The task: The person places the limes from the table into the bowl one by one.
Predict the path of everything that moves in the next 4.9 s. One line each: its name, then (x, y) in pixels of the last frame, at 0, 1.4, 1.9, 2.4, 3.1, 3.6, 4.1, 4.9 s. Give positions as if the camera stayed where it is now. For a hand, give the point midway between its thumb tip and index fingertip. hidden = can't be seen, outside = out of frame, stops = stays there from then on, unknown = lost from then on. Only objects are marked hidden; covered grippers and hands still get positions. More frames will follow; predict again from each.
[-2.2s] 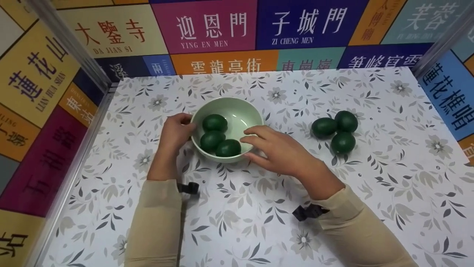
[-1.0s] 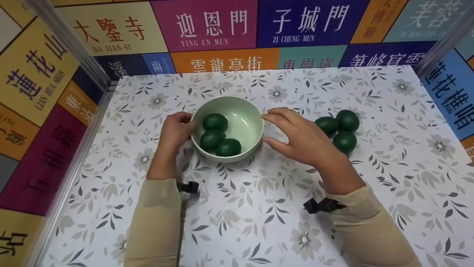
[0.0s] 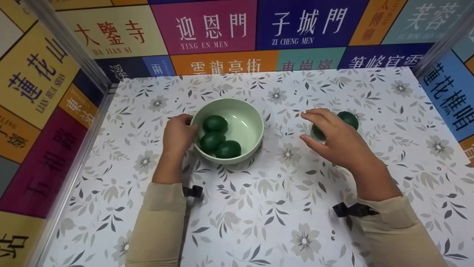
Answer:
right hand: (306, 124) (337, 116) (340, 120) (342, 125) (339, 135) (338, 139) stops

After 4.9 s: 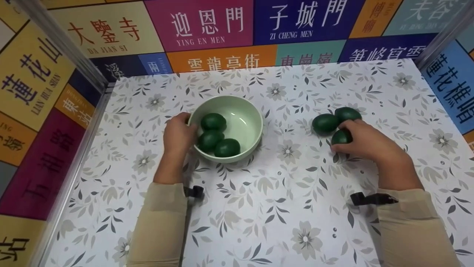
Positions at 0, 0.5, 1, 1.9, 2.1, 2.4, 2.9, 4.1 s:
dark green lime: (343, 139) (342, 139) (341, 139) (335, 139) (333, 138) (330, 136) (323, 131) (298, 125)
right hand: (338, 137) (337, 137) (337, 137) (331, 135) (329, 134) (327, 131) (319, 128) (296, 122)

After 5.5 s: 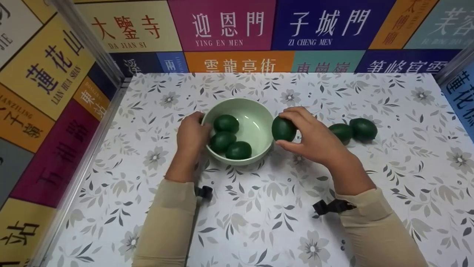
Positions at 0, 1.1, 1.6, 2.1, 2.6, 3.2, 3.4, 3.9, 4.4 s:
dark green lime: (284, 129) (265, 134) (260, 136) (256, 141) (254, 143) stops
right hand: (282, 126) (263, 131) (257, 133) (252, 137) (249, 138) (249, 140) (250, 143) stops

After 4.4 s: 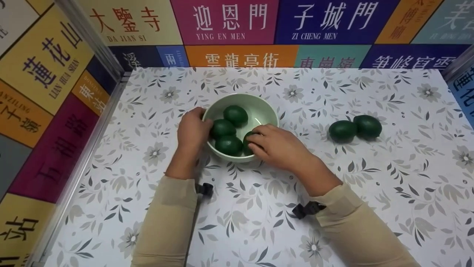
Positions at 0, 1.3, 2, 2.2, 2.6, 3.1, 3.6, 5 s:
right hand: (253, 141) (262, 138) (275, 132) (279, 131) (288, 125) (300, 118) (310, 114) (331, 107)

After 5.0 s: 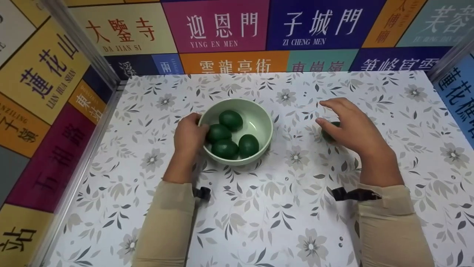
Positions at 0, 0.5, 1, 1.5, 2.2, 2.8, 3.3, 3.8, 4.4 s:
right hand: (322, 109) (331, 106) (346, 102) (357, 103) (360, 108) (358, 112) stops

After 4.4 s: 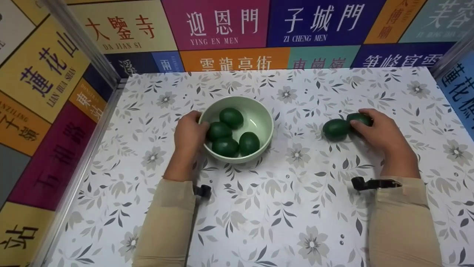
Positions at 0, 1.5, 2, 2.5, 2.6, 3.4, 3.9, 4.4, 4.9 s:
dark green lime: (360, 122) (366, 116) (363, 111) (358, 110) (357, 109) (332, 110) (318, 110) (302, 112) (283, 116)
right hand: (358, 111) (365, 103) (362, 99) (356, 99) (355, 98) (330, 100) (316, 102) (300, 104) (282, 109)

